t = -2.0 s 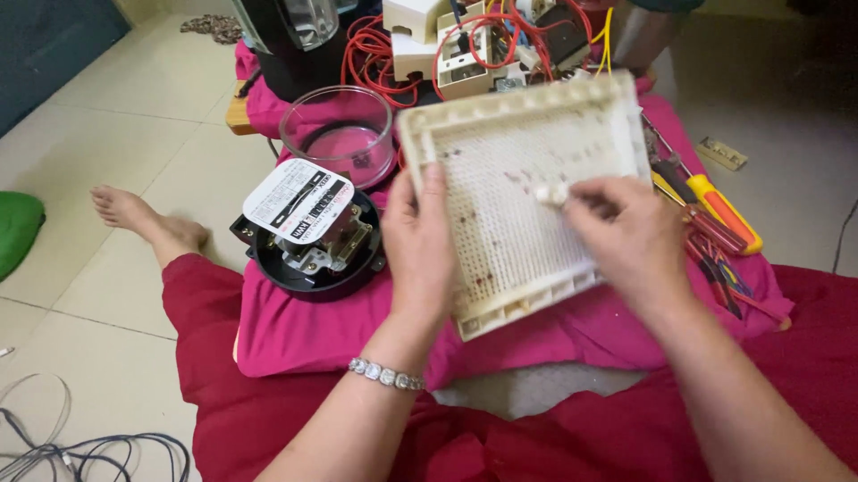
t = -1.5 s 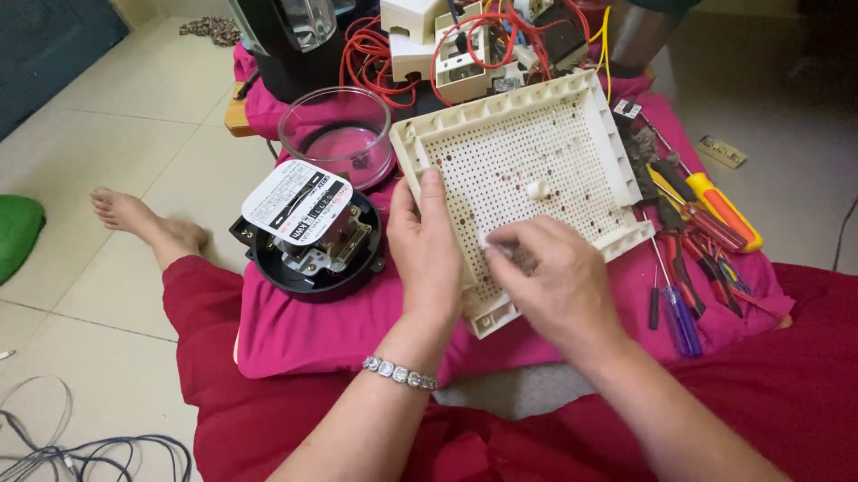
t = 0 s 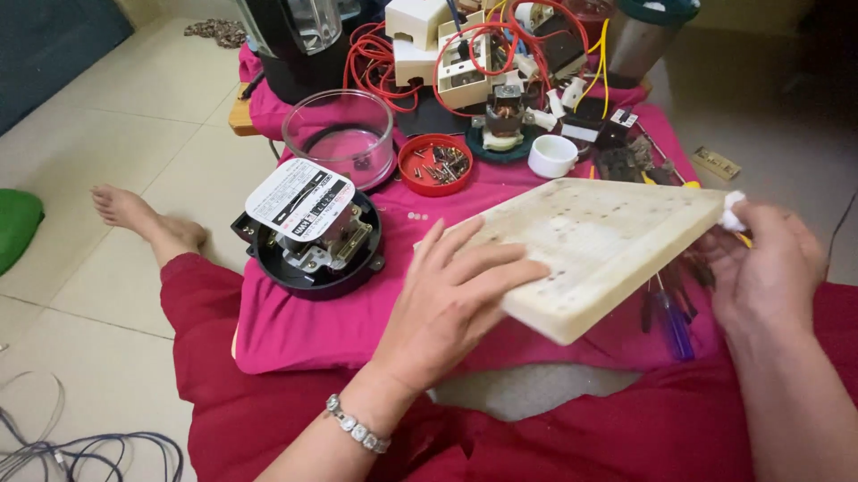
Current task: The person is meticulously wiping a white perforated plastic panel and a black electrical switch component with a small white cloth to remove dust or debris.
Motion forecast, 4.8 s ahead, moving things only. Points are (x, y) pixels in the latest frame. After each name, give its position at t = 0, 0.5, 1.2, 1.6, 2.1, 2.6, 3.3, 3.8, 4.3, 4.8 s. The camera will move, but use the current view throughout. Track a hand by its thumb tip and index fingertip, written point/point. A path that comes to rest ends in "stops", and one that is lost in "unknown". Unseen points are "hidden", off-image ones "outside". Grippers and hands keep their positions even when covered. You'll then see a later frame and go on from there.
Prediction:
white perforated plastic panel: (579, 248) (515, 272) (534, 287) (533, 284) (541, 285) (535, 283) (526, 281) (527, 281) (526, 281) (534, 285)
small white cloth wad: (732, 212) (644, 217) (602, 216) (551, 219) (488, 223) (427, 227) hidden hidden (488, 211) (477, 221)
left hand: (512, 308)/(540, 266) (414, 311)/(438, 252) (457, 275)/(423, 227) (450, 274)/(420, 235) (455, 273)/(416, 226) (453, 273)/(405, 225) (446, 268)/(390, 220) (444, 271)/(389, 222) (446, 267)/(415, 232) (449, 270)/(421, 237)
right hand: (747, 211)/(749, 205) (659, 219)/(658, 204) (608, 217)/(618, 208) (448, 236)/(444, 229) (459, 226)/(457, 220) (438, 226)/(435, 222) (431, 253)/(430, 249) (428, 251)/(427, 250) (496, 212)/(497, 212) (484, 224)/(481, 220)

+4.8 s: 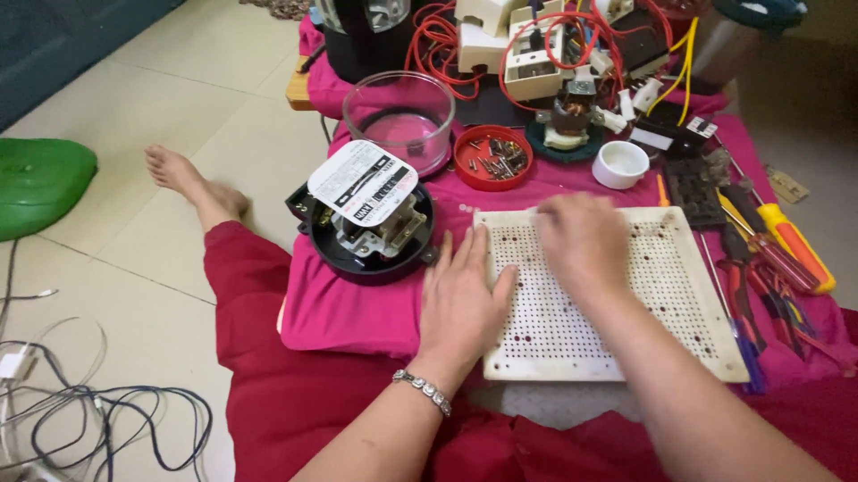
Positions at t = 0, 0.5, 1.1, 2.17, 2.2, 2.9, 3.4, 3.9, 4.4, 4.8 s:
small white cloth wad: (536, 214) (604, 242) (671, 213) (740, 347) (727, 346) (680, 290) (638, 264) (561, 254) (514, 260) (476, 265)
left hand: (510, 264)/(479, 226) (513, 267)/(475, 222) (514, 269)/(476, 223) (515, 270)/(478, 222) (516, 270)/(479, 221) (516, 266)/(477, 221) (513, 265)/(480, 224) (484, 259)/(477, 219) (474, 264)/(475, 226) (462, 263)/(463, 223)
right hand: (543, 218)/(540, 214) (612, 248)/(611, 244) (679, 219)/(684, 216) (745, 352)/(748, 349) (737, 351)/(739, 344) (692, 303)/(677, 280) (653, 275)/(648, 260) (578, 254)/(569, 247) (514, 224)/(513, 215) (490, 266)/(482, 260)

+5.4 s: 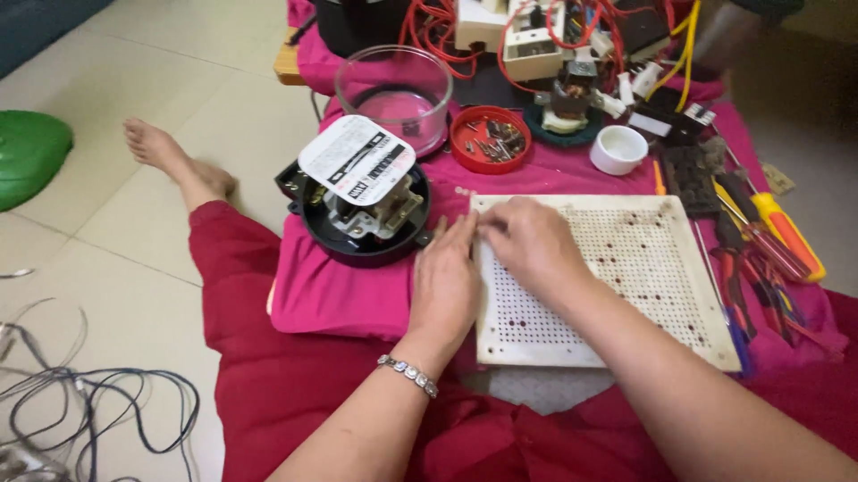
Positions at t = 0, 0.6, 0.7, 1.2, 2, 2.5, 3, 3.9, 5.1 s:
small white cloth wad: (482, 265) (491, 279) (485, 295) (547, 333) (577, 332) (595, 332) (535, 313) hidden (600, 218)
left hand: (458, 259)/(475, 212) (457, 263)/(478, 212) (456, 265)/(479, 214) (469, 257)/(471, 218) (490, 249)/(471, 216) (492, 252)/(472, 215) (491, 247)/(474, 213) (481, 250)/(474, 214) (483, 250)/(477, 216)
right hand: (491, 228)/(484, 225) (505, 281)/(502, 275) (498, 299)/(494, 294) (558, 339)/(554, 327) (572, 358)/(568, 345) (597, 354)/(589, 321) (547, 321)/(533, 309) (535, 217)/(533, 207) (611, 224)/(609, 218)

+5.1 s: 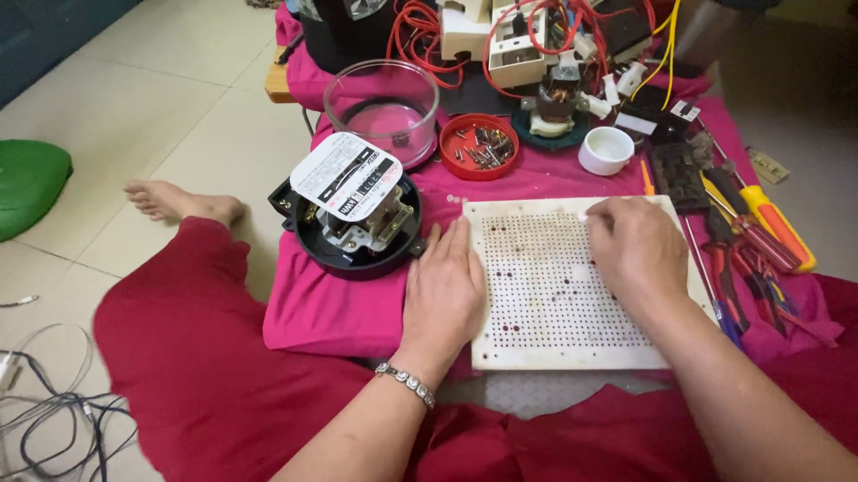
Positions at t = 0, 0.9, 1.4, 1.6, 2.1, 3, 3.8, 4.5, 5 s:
small white cloth wad: (586, 217) (516, 205) (520, 201) (533, 196) (526, 199) (565, 197) (656, 229) (641, 279) (699, 322)
left hand: (471, 254)/(465, 221) (475, 257)/(468, 222) (474, 254)/(468, 219) (476, 255)/(468, 221) (477, 255)/(468, 219) (480, 256)/(469, 219) (481, 256)/(465, 217) (486, 257)/(487, 224) (483, 256)/(484, 225)
right hand: (596, 223)/(595, 217) (527, 209)/(522, 200) (530, 209)/(528, 203) (539, 201)/(542, 198) (532, 202)/(533, 197) (569, 202)/(569, 196) (663, 233)/(661, 231) (650, 284)/(646, 278) (698, 316)/(706, 310)

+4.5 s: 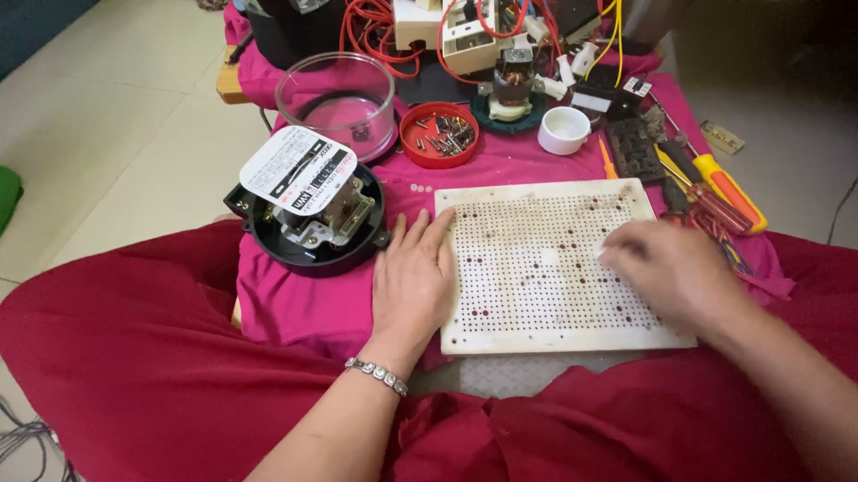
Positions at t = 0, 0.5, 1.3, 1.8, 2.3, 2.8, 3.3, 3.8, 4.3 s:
white perforated plastic panel: (556, 265) (553, 265) (522, 240) stops
small white cloth wad: (602, 253) (659, 290) (632, 271) (599, 277) (580, 255) (502, 276) (461, 258) (459, 215) (492, 180)
left hand: (449, 244)/(448, 211) (446, 243)/(446, 212) (415, 233)/(424, 220) (414, 226)/(423, 214) (413, 220)/(410, 214) (422, 229)/(409, 215) (421, 229)/(407, 216) (411, 224)/(411, 214) (411, 231)/(411, 220)
right hand: (610, 257)/(607, 252) (657, 285)/(665, 278) (643, 271)/(644, 261) (608, 281)/(608, 272) (589, 259)/(588, 245) (512, 276)/(508, 264) (473, 261)/(468, 254) (465, 216)/(464, 209) (498, 183)/(505, 177)

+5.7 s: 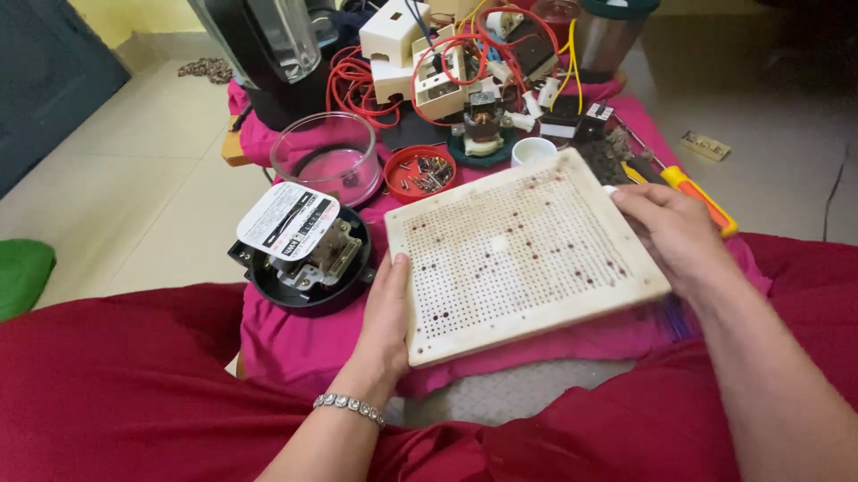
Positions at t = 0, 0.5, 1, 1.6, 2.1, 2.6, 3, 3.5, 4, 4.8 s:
white perforated plastic panel: (516, 257) (508, 233) (519, 253) (520, 257) (513, 255) (524, 258) (516, 256) (560, 315) (525, 270) (516, 267)
small white cloth wad: (610, 191) (655, 226) (605, 292) (510, 315) (422, 316) (415, 267) (409, 233) (597, 193) (619, 204) hidden
left hand: (399, 261)/(408, 244) (401, 243)/(406, 230) (418, 245)/(412, 223) (401, 242)/(411, 220) (384, 244)/(412, 227) (382, 245)/(416, 234) (417, 233)/(420, 227) (449, 260)/(465, 250) (407, 247)/(420, 241) (422, 243)/(410, 234)
right hand: (624, 199)/(614, 196) (672, 228)/(664, 225) (616, 299)/(619, 297) (506, 326)/(509, 324) (435, 323)/(438, 322) (419, 211)/(419, 208) (422, 230)/(416, 224) (601, 192)/(605, 191) (629, 202)/(634, 201) (521, 201)/(517, 195)

